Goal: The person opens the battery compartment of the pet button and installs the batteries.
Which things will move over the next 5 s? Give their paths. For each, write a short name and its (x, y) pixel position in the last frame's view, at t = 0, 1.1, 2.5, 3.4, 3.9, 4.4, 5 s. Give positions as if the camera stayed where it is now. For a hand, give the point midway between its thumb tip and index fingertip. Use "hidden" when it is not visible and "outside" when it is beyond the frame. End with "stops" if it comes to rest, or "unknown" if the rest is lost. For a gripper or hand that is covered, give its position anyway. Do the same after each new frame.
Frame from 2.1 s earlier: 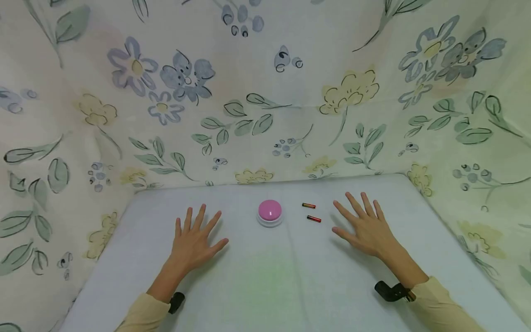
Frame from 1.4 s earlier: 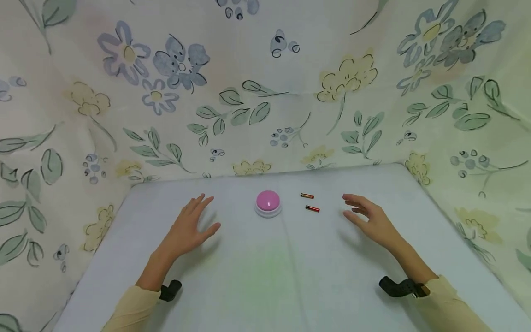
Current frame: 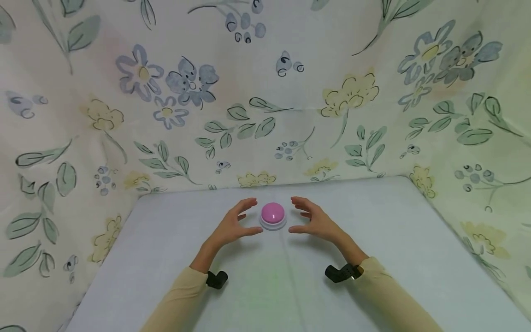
left hand: (259, 215) (268, 214) (265, 215) (272, 219) (273, 219) (277, 219) (282, 220)
right hand: (290, 215) (277, 215) (283, 213) (277, 220) (278, 219) (282, 221) (282, 224)

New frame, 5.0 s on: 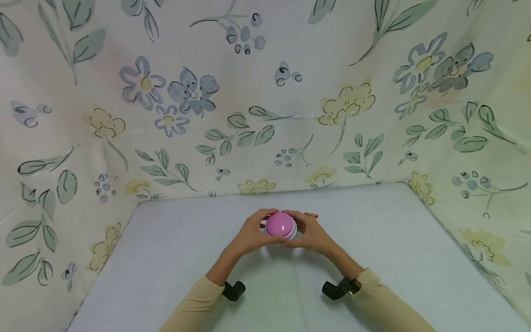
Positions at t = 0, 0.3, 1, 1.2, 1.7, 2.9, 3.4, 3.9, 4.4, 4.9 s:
pink and white pet button: (280, 226) (281, 226) (283, 227) (283, 228) (282, 228) (283, 234) stops
left hand: (282, 226) (281, 227) (281, 228) (280, 228) (280, 228) (282, 231) (280, 239) (274, 239) stops
right hand: (281, 230) (283, 229) (286, 230) (286, 231) (287, 230) (285, 236) (286, 239) (289, 241) stops

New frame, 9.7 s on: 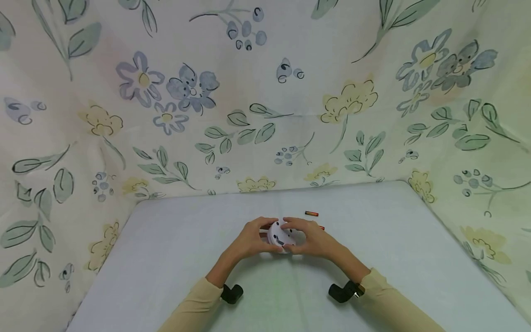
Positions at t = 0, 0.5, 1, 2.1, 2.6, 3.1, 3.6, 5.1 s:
white battery cover: (283, 236) (283, 234) (286, 236) (314, 239) (331, 244) (333, 247) (321, 252) (321, 252)
right hand: (282, 240) (287, 241) (291, 237) (320, 239) (335, 244) (337, 249) (339, 249) (329, 218)

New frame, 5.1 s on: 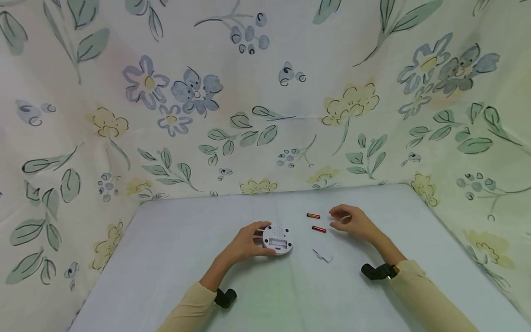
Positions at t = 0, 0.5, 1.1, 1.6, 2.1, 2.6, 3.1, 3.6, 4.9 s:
red and black battery: (314, 215) (314, 215) (314, 215) (314, 216) (319, 215) (322, 216) (319, 220) (309, 224) (289, 237)
right hand: (331, 221) (322, 219) (315, 216) (318, 219) (321, 219) (325, 220) (323, 224) (314, 228) (293, 239)

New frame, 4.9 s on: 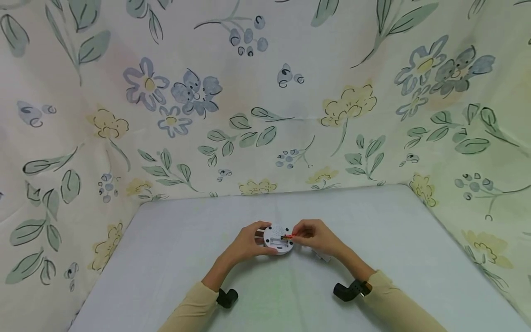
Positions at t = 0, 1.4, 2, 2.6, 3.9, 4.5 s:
right hand: (292, 240) (283, 233) (281, 235) (288, 230) (320, 228) (319, 235)

